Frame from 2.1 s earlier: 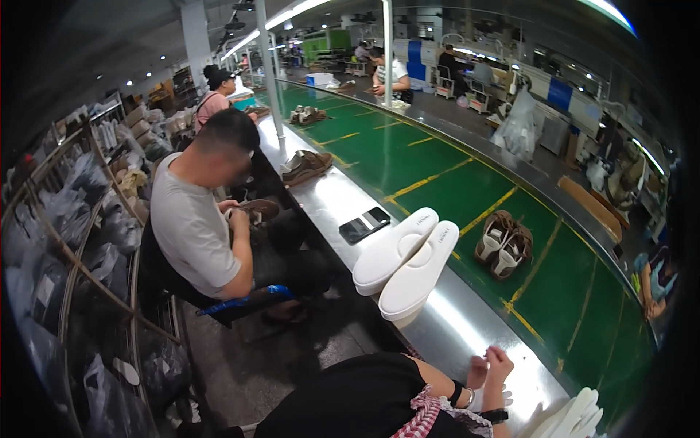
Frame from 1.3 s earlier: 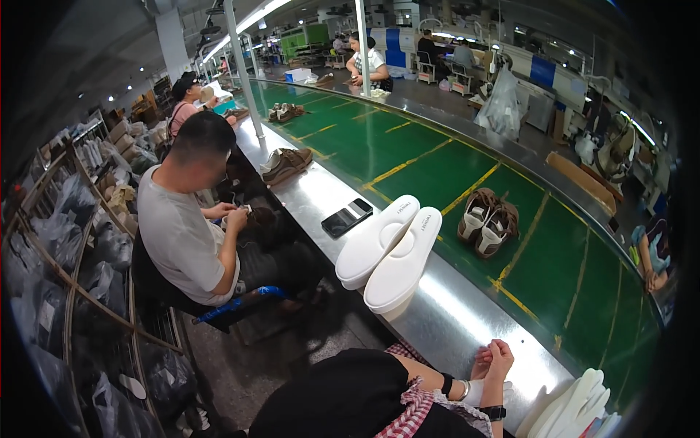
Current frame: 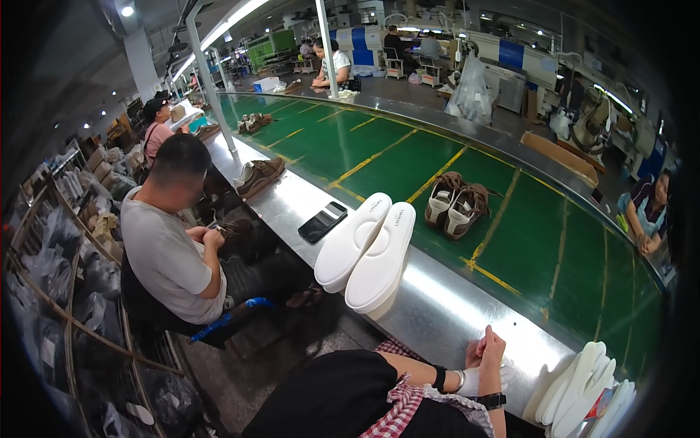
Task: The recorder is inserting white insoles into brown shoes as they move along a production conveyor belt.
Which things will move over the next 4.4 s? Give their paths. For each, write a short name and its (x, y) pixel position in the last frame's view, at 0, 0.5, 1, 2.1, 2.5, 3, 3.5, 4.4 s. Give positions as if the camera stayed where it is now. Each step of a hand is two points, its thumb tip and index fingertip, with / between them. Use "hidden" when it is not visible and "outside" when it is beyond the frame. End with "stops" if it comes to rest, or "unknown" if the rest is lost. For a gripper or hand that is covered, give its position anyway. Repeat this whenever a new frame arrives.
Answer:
left hand: (487, 396)/(501, 384) (490, 395)/(504, 384) (500, 390)/(510, 383) (478, 393)/(495, 384) (480, 393)/(494, 383) (479, 394)/(497, 384) (478, 398)/(495, 388) (441, 370)/(455, 342)
right hand: (489, 326)/(483, 343) (487, 330)/(484, 335) (490, 332)/(489, 330) (480, 325)/(479, 321) (487, 325)/(484, 320) (500, 325)/(479, 320) (485, 325)/(486, 321) (491, 322)/(487, 339)

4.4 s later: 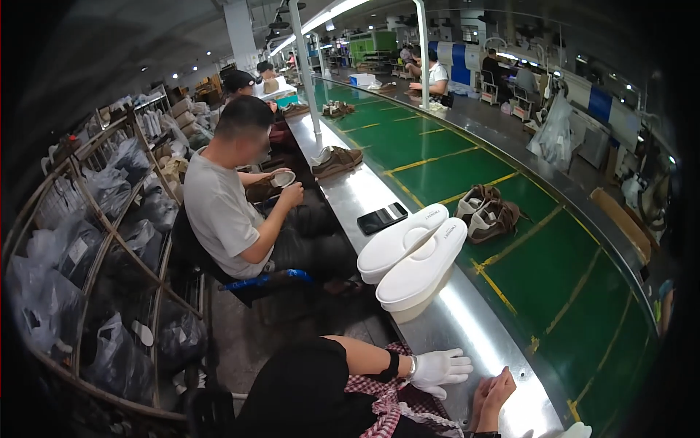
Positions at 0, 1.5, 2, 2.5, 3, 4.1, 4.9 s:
left hand: (440, 398)/(465, 375) (463, 389)/(478, 370) (442, 411)/(476, 386) (472, 400)/(489, 382) (479, 403)/(490, 391) (460, 413)/(481, 411) (461, 412)/(484, 407)
right hand: (506, 369)/(495, 385) (513, 373)/(505, 377) (504, 372)/(488, 387) (478, 349)/(473, 348) (498, 353)/(487, 365) (472, 349)/(473, 352) (470, 351)/(471, 350)

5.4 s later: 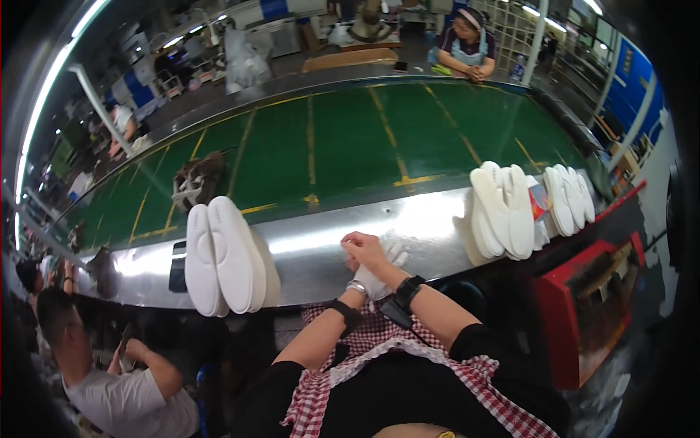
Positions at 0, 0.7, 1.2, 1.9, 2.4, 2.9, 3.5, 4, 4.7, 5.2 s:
left hand: (398, 276)/(405, 254) (398, 270)/(397, 254) (397, 271)/(397, 254) (394, 275)/(392, 261) (395, 275)/(394, 259) (398, 253)/(406, 248) (389, 244)/(401, 236) (399, 247)/(406, 240) stops
right hand: (343, 242)/(342, 241) (383, 223)/(382, 223) (384, 224)/(383, 224) (401, 221)/(413, 200) (424, 195)/(410, 193) (343, 250)/(340, 248) (351, 244)/(347, 241) (353, 241)/(349, 239) (357, 234)/(361, 245) (355, 238)/(359, 244)

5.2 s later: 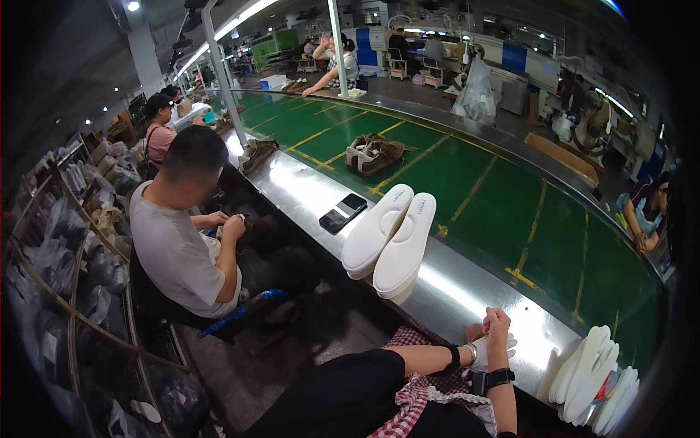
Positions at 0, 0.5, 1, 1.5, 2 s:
left hand: (503, 342)/(510, 341) (503, 344)/(511, 343) (484, 366)/(503, 351) (491, 371)/(509, 355) (537, 387)/(552, 374)
right hand: (488, 309)/(488, 315) (492, 307)/(486, 317) (477, 305)/(468, 321) (497, 332)/(486, 341) outside

